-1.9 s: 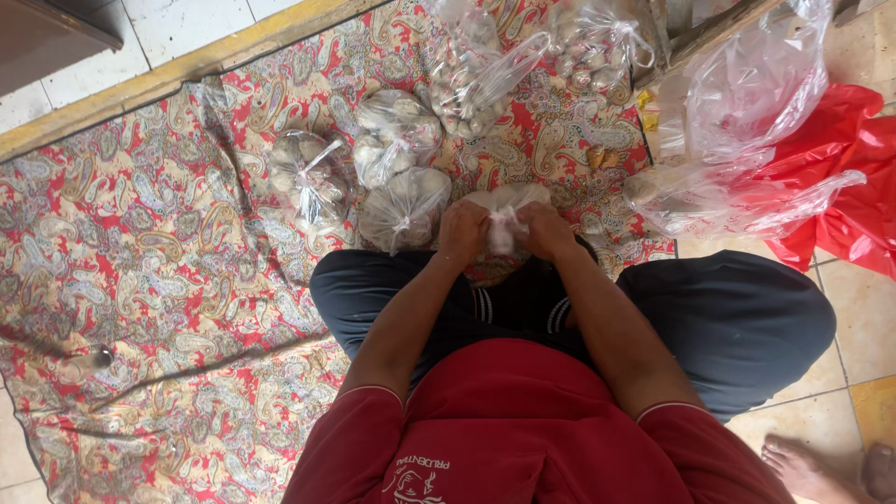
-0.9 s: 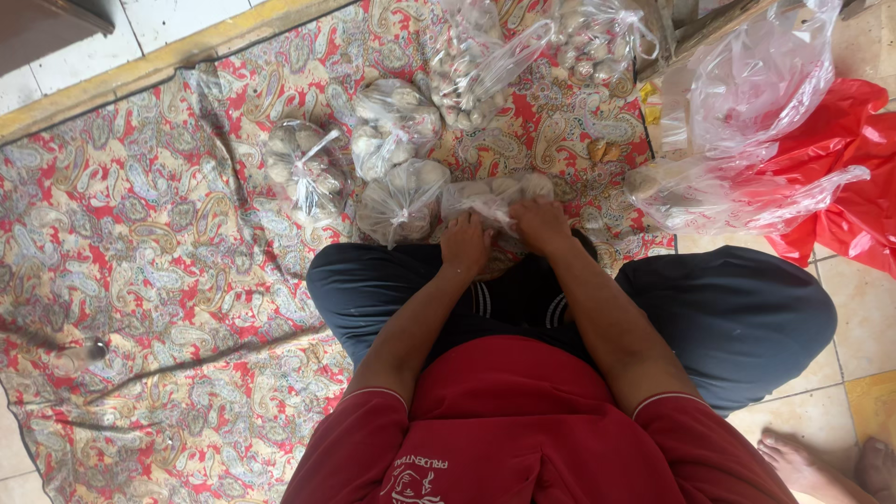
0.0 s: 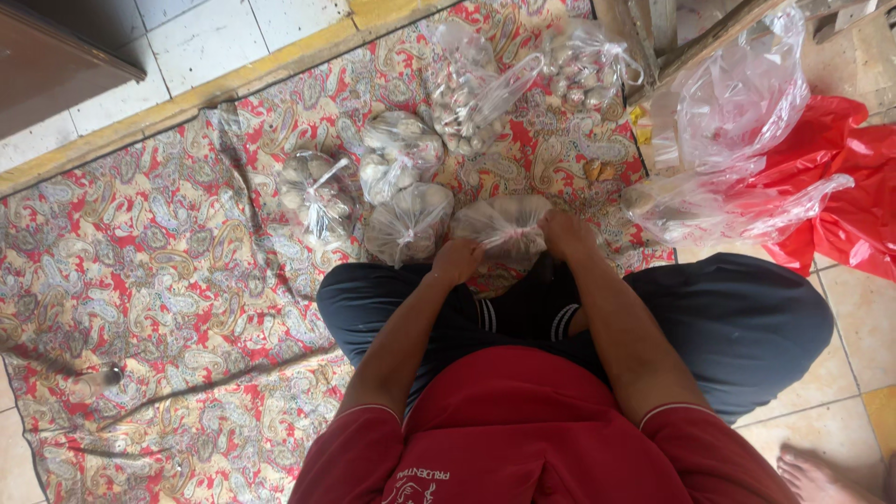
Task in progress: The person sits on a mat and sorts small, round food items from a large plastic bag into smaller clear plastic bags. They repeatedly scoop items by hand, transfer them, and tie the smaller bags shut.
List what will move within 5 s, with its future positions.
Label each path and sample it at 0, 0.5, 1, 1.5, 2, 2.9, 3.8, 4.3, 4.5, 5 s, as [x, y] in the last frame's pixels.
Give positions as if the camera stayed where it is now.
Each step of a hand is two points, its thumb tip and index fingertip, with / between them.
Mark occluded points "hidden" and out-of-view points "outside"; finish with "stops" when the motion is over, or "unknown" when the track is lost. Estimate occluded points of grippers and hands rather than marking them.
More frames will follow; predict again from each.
knotted clear bag of large balls: [501, 228] [499, 226] [501, 233] [496, 235] [497, 220] [509, 235] [492, 246] [346, 197] [333, 206] [350, 209]
left hand: [486, 246]/[481, 252] [509, 224]/[502, 239] [478, 203]/[495, 220] [502, 233]/[498, 198] [504, 230]/[509, 210] [524, 261]/[511, 219] [495, 232]/[488, 225] [363, 199]/[360, 200] [334, 205]/[315, 209] [532, 128]/[513, 71]
right hand: [542, 222]/[550, 224] [511, 235]/[507, 239] [509, 232]/[504, 240] [503, 238]/[504, 239] [518, 231]/[518, 231] [652, 241]/[645, 219] [647, 247]/[643, 221] [637, 246]/[633, 222] [636, 247]/[632, 222] [624, 253]/[621, 221]

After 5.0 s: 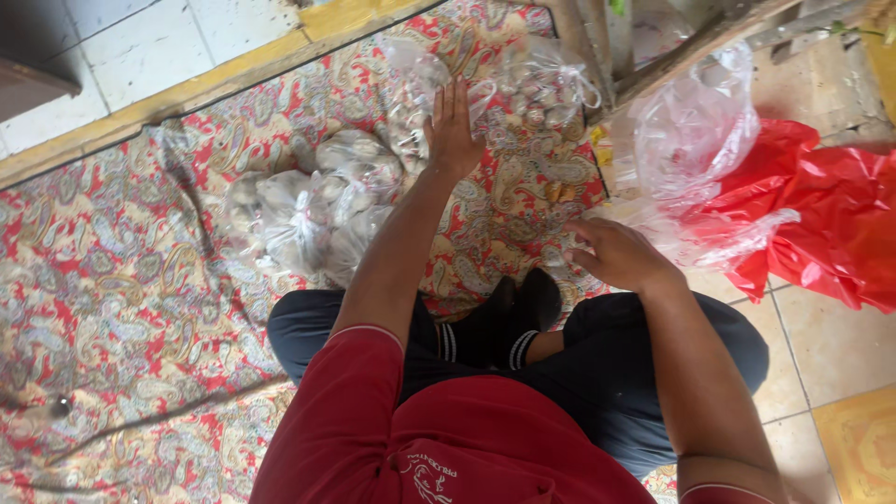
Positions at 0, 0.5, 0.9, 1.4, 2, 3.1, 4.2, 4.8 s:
large clear bag of small balls: [417, 105] [427, 108] [431, 108] [436, 105] [489, 144] [483, 205] [499, 185] [499, 185]
clear bag with a few large balls: [686, 238] [686, 238] [686, 238] [686, 238] [686, 238] [686, 238] [686, 238] [587, 212]
left hand: [482, 136]/[459, 82] [487, 152]/[491, 135] [514, 149]/[508, 119] [419, 93]/[411, 104] [429, 94]/[436, 79] [440, 211]/[418, 188] [427, 213]/[398, 196] [517, 233]/[495, 206]
right hand: [568, 255]/[565, 224] [568, 249]/[565, 218] [569, 248]/[566, 217] [568, 253]/[564, 222] [526, 274]/[524, 246] [528, 222]/[528, 173] [730, 179]/[792, 203] [628, 228]/[620, 223]

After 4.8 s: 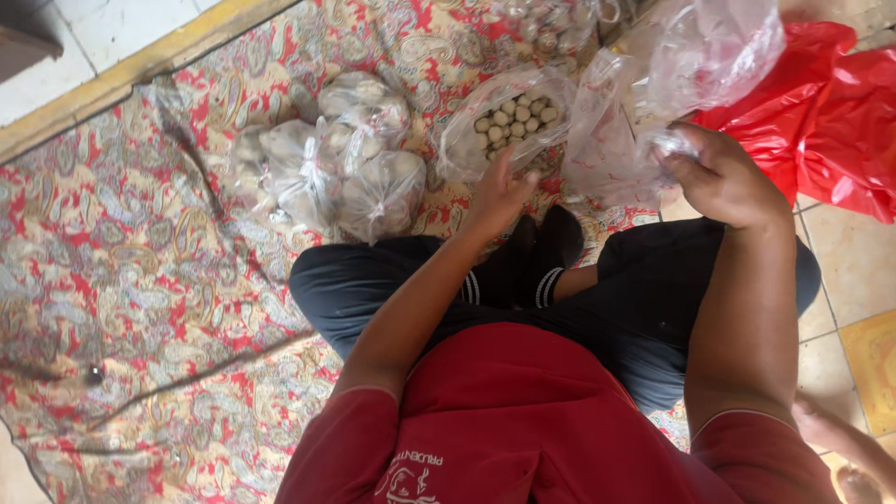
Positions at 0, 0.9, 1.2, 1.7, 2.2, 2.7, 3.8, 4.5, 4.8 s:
clear bag with a few large balls: [613, 144] [536, 212] [536, 215] [511, 223] [492, 222] [504, 211] [498, 219] [506, 219] [507, 210]
left hand: [534, 174]/[508, 145] [462, 227]/[452, 194] [473, 237]/[458, 182] [469, 238]/[454, 200] [451, 163]/[444, 172] [445, 165]/[451, 170] [448, 176]/[453, 181] [458, 178]/[466, 179] [457, 168]/[465, 174]
right hand: [661, 159]/[652, 154] [600, 191]/[620, 185] [608, 188]/[622, 189] [553, 217]/[545, 196] [531, 228]/[522, 207] [548, 163]/[554, 165] [516, 196]/[519, 170] [522, 173]/[511, 160] [530, 133]/[518, 91]

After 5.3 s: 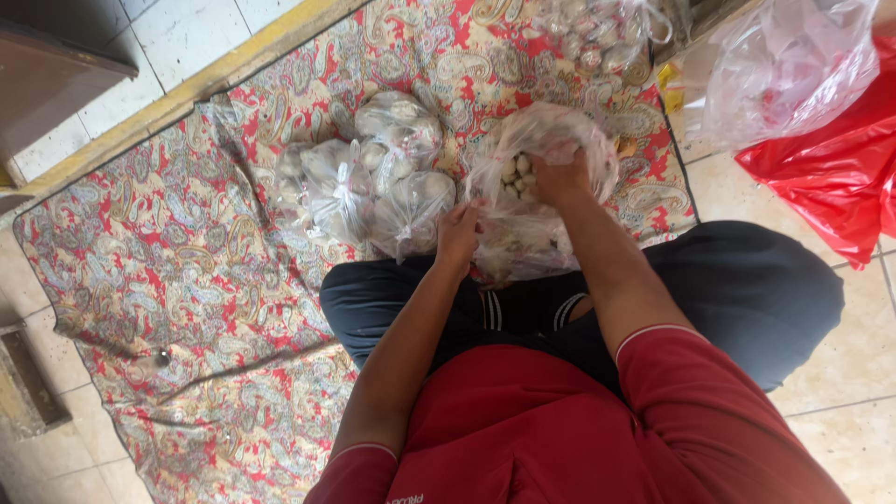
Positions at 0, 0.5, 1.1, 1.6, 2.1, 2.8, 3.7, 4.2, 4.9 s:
clear bag with a few large balls: [521, 245] [521, 244] [520, 247] [529, 246] [529, 247] [527, 251] [537, 253] [514, 263] [523, 266]
handful of small round balls: hidden hidden hidden [534, 189] [559, 185] hidden [550, 190] [532, 235] [523, 252]
left hand: [476, 205]/[488, 204] [482, 210]/[491, 209] [485, 215]/[495, 211] [477, 211]/[490, 210] [488, 213]/[501, 219] [486, 235]/[493, 244] [488, 226]/[495, 236] [462, 246]/[457, 219] [459, 257]/[469, 232]
right hand: [531, 189]/[532, 154] [539, 180]/[541, 157] [521, 201]/[517, 178] [525, 170]/[513, 170] [567, 166]/[554, 164] [548, 204]/[553, 195] [554, 180]/[544, 164] [544, 211]/[518, 215] [517, 230]/[513, 236]

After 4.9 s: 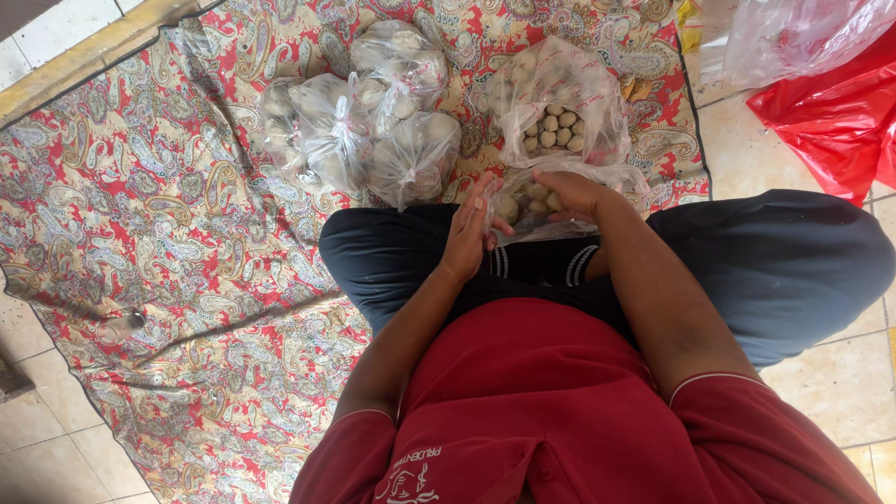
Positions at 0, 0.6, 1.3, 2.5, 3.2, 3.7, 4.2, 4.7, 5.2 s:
large clear bag of small balls: [559, 109] [568, 100] [573, 99] [571, 89] stops
clear bag with a few large balls: [546, 207] [549, 200] [545, 190] [542, 198] [541, 190] [543, 187] [542, 176] [543, 175] [537, 186]
left hand: [479, 196]/[487, 172] [523, 156]/[497, 143] [505, 186]/[503, 157] [501, 211]/[498, 173] [505, 193]/[503, 160] [514, 181]/[516, 152] [516, 156]/[520, 127] [508, 157]/[514, 131] [498, 166]/[505, 147]
right hand: [536, 173]/[529, 181] [549, 139]/[542, 122] [545, 134]/[549, 126] [508, 166]/[511, 153] [510, 169]/[511, 160] [516, 174]/[518, 170] [529, 157]/[527, 146] [524, 144]/[526, 137] [515, 153]/[520, 149]

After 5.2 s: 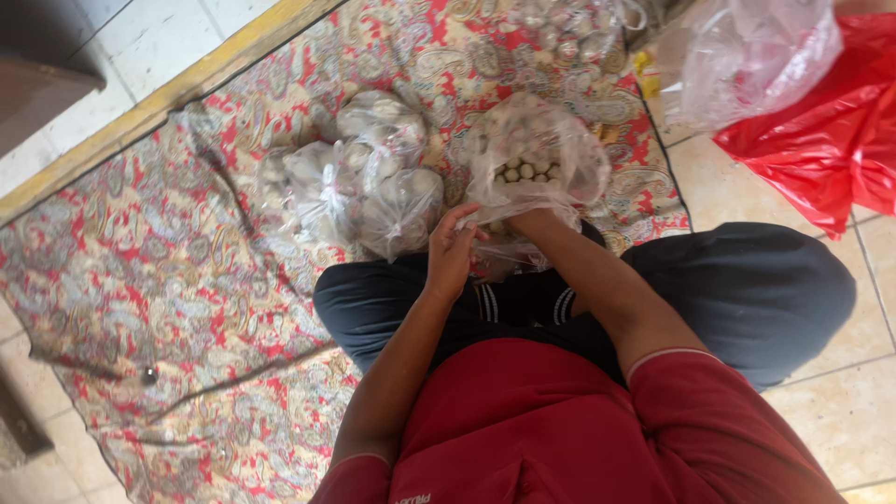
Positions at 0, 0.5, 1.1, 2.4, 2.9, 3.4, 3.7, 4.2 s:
clear bag with a few large balls: [515, 235] [517, 253] [512, 239] [528, 230] [528, 226] [532, 228] [530, 240] [524, 234]
small yellow packet: hidden [472, 260] [374, 186] [378, 177] stops
left hand: [473, 224]/[478, 206] [469, 262]/[474, 242] [489, 269]/[494, 253] [479, 269]/[472, 216] [469, 264]/[467, 212] [476, 269]/[481, 216] [469, 278]/[479, 229] [471, 273]/[475, 216]
right hand: [494, 204]/[499, 199] [500, 244]/[500, 247] [409, 200]/[398, 189] [536, 227]/[523, 209] [549, 221]/[537, 196] [550, 240]/[529, 210] [494, 236]/[495, 228] [524, 234]/[532, 221]

